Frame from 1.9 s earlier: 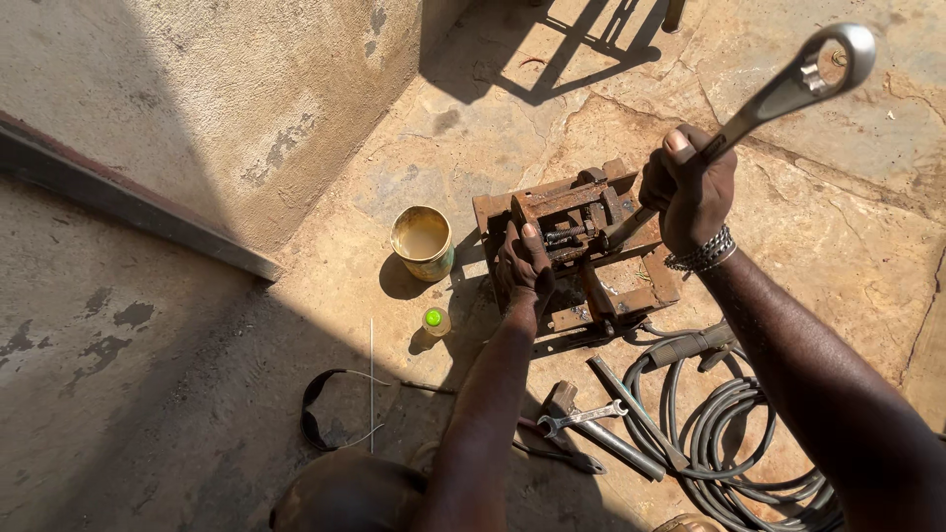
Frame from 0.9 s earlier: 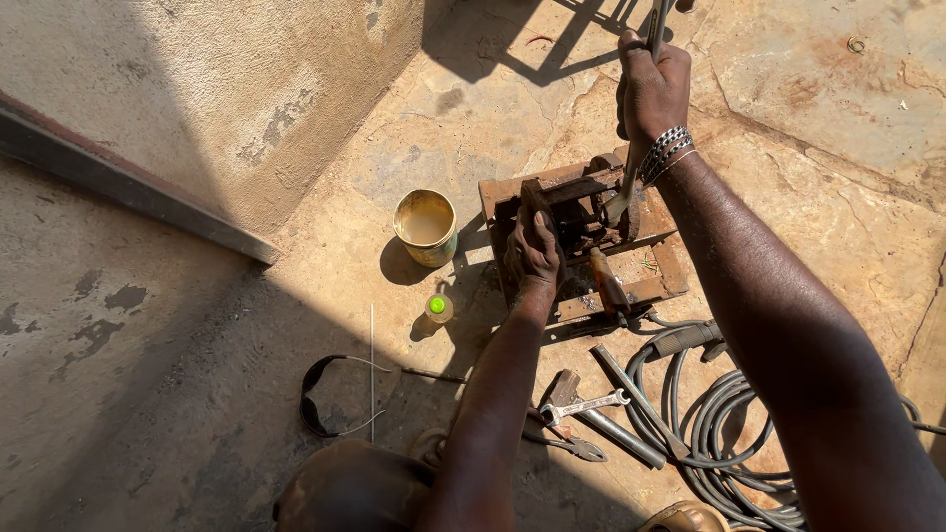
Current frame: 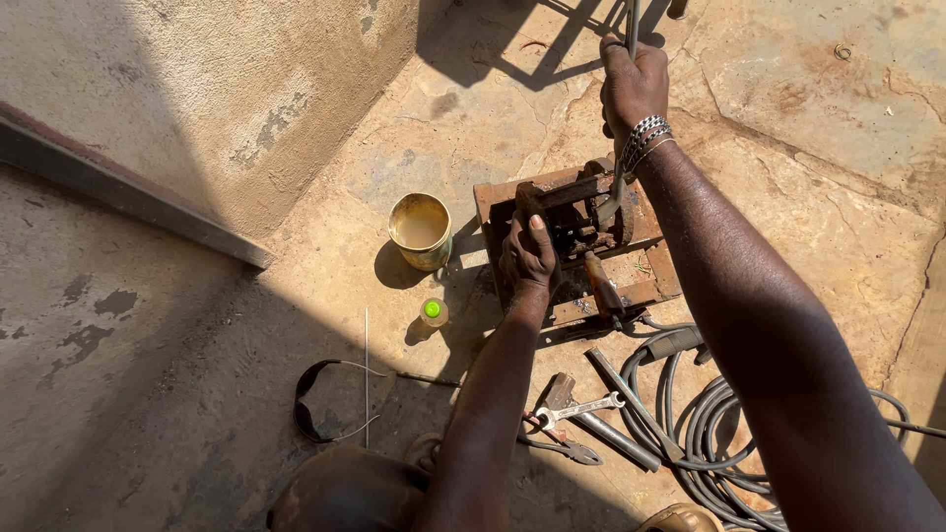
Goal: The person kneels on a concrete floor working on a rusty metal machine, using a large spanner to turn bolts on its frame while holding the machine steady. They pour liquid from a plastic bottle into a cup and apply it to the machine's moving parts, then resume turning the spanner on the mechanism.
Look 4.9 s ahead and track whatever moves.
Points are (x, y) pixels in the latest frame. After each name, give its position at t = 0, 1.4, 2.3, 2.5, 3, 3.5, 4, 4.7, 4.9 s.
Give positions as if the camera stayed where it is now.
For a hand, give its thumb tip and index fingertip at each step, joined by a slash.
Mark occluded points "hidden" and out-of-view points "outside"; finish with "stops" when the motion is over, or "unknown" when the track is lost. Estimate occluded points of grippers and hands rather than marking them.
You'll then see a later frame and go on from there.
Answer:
large silver ring spanner: (628, 81) (686, 337) (678, 318) (673, 315) (664, 316) (655, 309) stops
plastic bottle with green cap: (433, 313) (433, 313) (433, 313) (428, 310) (469, 252) (505, 198) (583, 128) (595, 108) (588, 103)
left hand: (537, 211)/(530, 190) (534, 216)/(534, 219) (454, 302)/(399, 265) (449, 311)/(411, 286) (477, 266)/(460, 242) (495, 192)/(503, 185) (580, 173)/(573, 157) (561, 160)/(575, 148) (562, 161)/(574, 144)
right hand: (611, 32)/(611, 68) (655, 343)/(671, 338) (650, 311)/(658, 324) (645, 312)/(656, 322) (632, 308)/(640, 319) (628, 301)/(632, 311) (626, 297)/(622, 300) (620, 299)/(611, 295) (622, 300)/(613, 294)

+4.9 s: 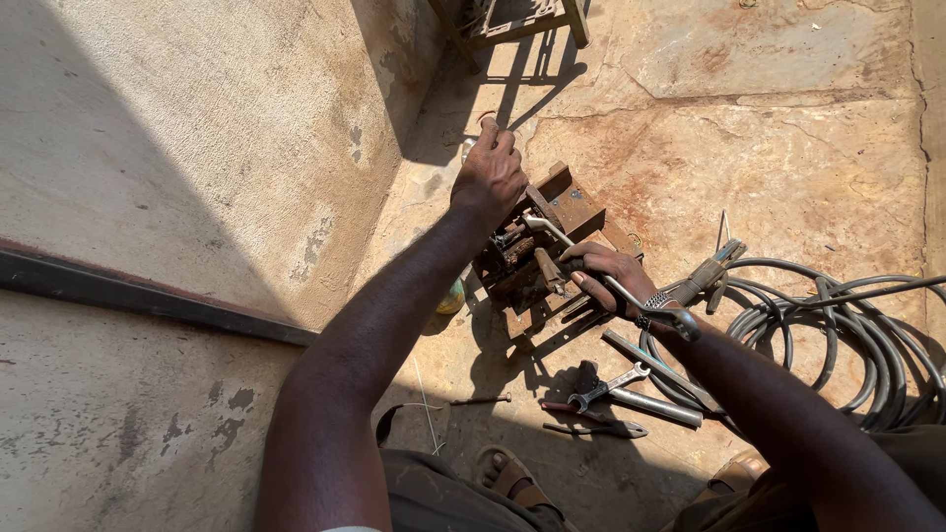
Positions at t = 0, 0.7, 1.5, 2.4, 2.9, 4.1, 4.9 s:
large silver ring spanner: (600, 273) (602, 272) (627, 268) (606, 280) (612, 277) (634, 257) (611, 182)
plastic bottle with green cap: (473, 151) (446, 232) (459, 269) (462, 340) (471, 345) (463, 342) (463, 342)
left hand: (487, 193)/(492, 178) (438, 228)/(442, 225) (472, 284)/(453, 263) (479, 333)/(453, 320) (484, 339)/(456, 323) (504, 248)/(507, 245) (498, 242)/(517, 247)
right hand: (573, 275)/(571, 275) (575, 275)/(581, 279) (600, 266)/(613, 276) (580, 280)/(602, 290) (586, 279)/(604, 286) (615, 240)/(613, 260) (593, 172)/(603, 196)

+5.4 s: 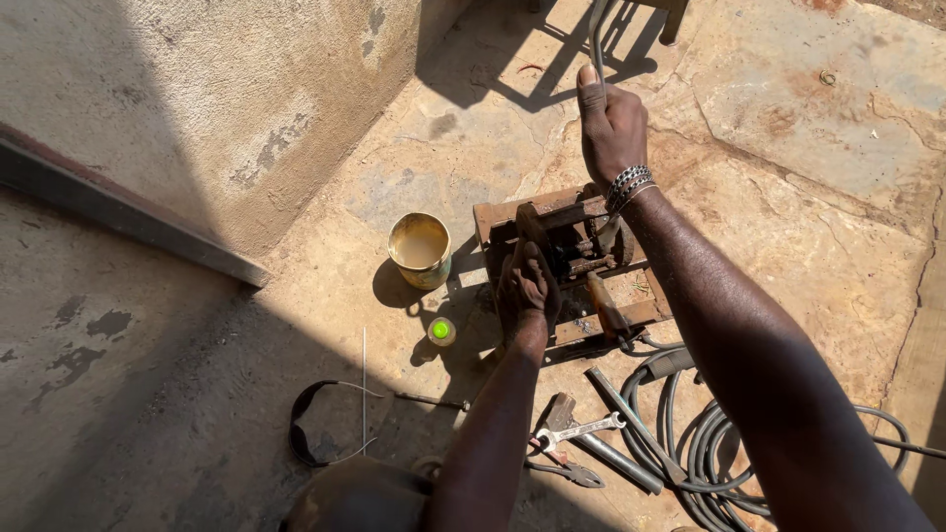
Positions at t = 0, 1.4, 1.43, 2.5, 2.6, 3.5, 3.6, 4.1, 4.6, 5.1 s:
large silver ring spanner: (603, 106) (597, 104) (592, 105) (645, 131) (663, 145) (650, 352) (652, 353) (719, 346) (627, 127) (634, 126)
left hand: (535, 237)/(532, 227) (532, 241)/(539, 244) (532, 240)/(540, 245) (526, 245)/(526, 242) (520, 245)/(523, 240) (519, 244)/(528, 257) (516, 245)/(526, 259) (516, 249)/(523, 261) (522, 243)/(517, 233) (524, 239)/(520, 228)
right hand: (587, 68)/(597, 121) (577, 60)/(584, 115) (575, 61)/(582, 116) (633, 116)/(622, 156) (647, 146)/(633, 175) (611, 349)/(613, 334) (611, 353)/(619, 339) (684, 325)/(681, 335) (605, 100)/(611, 159) (611, 95)/(621, 153)

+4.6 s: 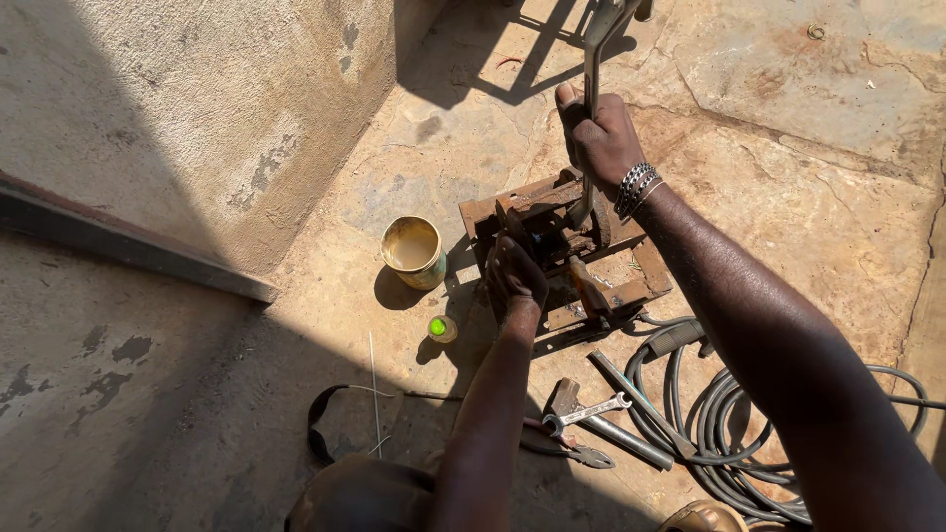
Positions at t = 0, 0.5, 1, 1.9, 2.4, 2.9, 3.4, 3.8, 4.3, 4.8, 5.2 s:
large silver ring spanner: (590, 109) (596, 108) (683, 232) (676, 334) (628, 97) (600, 90) (583, 91) (654, 142) (653, 339) (694, 307) (600, 102)
left hand: (509, 234)/(505, 225) (511, 230)/(508, 220) (514, 235)/(523, 233) (511, 233)/(522, 238) (514, 228)/(515, 222) (510, 223)/(515, 209) (513, 225)/(520, 216) (520, 232)/(528, 228) (515, 234)/(527, 238) (515, 235)/(524, 239) (509, 229)/(514, 226)
right hand: (564, 86)/(579, 143) (569, 80)/(588, 135) (649, 219)/(644, 243) (637, 339)/(662, 333) (607, 73)/(623, 120) (574, 60)/(590, 94) (555, 54)/(575, 102) (617, 144)/(630, 175) (626, 350)/(651, 339) (669, 289)/(666, 308) (575, 78)/(595, 129)

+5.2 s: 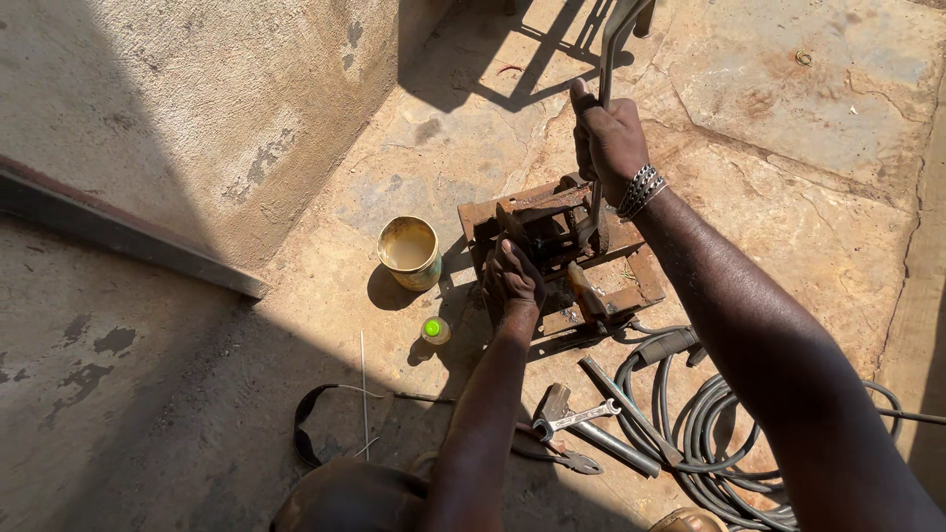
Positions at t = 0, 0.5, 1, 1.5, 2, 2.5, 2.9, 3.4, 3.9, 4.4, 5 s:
large silver ring spanner: (603, 111) (579, 108) (667, 136) (706, 213) (655, 338) (657, 336) (639, 114) (576, 105) (604, 109) (672, 302) (640, 331)
left hand: (507, 233)/(511, 230) (509, 223)/(508, 231) (510, 229)/(522, 236) (513, 238)/(525, 248) (514, 239)/(522, 234) (515, 239)/(519, 234) (511, 233)/(519, 231) (512, 231)/(513, 231) (510, 237)/(517, 242) (508, 241)/(518, 254) (504, 241)/(516, 250)
right hand: (580, 87)/(597, 137) (548, 73)/(570, 125) (646, 116)/(648, 163) (672, 196)/(661, 231) (642, 336)/(640, 337) (634, 338)/(642, 333) (627, 97)/(629, 147) (546, 58)/(562, 117) (582, 75)/(589, 133) (657, 297)/(646, 309) (606, 351)/(637, 341)

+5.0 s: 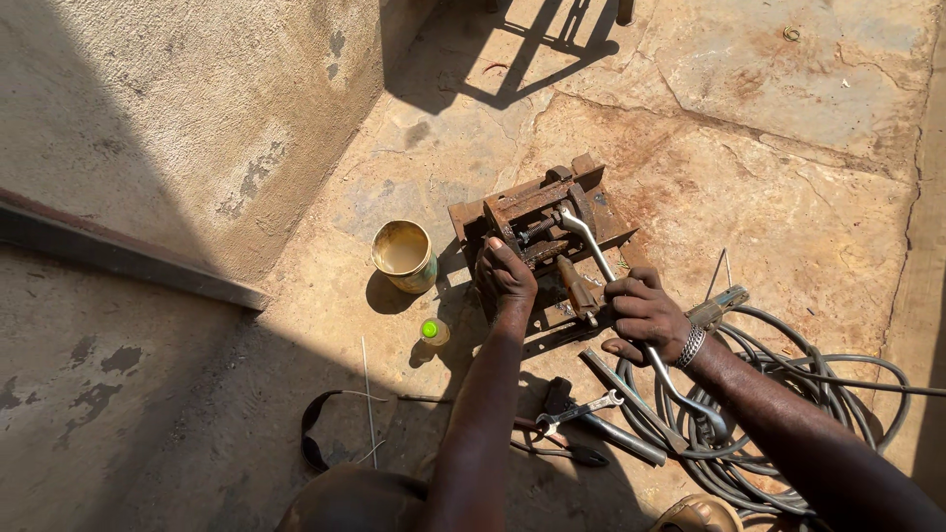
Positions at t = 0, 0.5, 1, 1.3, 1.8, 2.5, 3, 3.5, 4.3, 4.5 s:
large silver ring spanner: (634, 319) (599, 108) (556, 93) (570, 96) (584, 118) (644, 279) (623, 325) (670, 253) (575, 100) (605, 103)
left hand: (495, 238)/(509, 246) (498, 236)/(509, 244) (507, 242)/(507, 234) (504, 233)/(503, 222) (499, 237)/(507, 239) (500, 241)/(510, 249) (498, 238)/(512, 246) (500, 238)/(512, 250) (503, 233)/(512, 233) (505, 234)/(513, 232)
right hand: (601, 341)/(633, 329) (587, 87)/(595, 137) (522, 46)/(549, 98) (543, 61)/(570, 108) (563, 89)/(584, 137) (620, 272)/(618, 284) (607, 342)/(609, 327) (639, 233)/(636, 259) (542, 40)/(559, 87) (581, 84)/(589, 126)

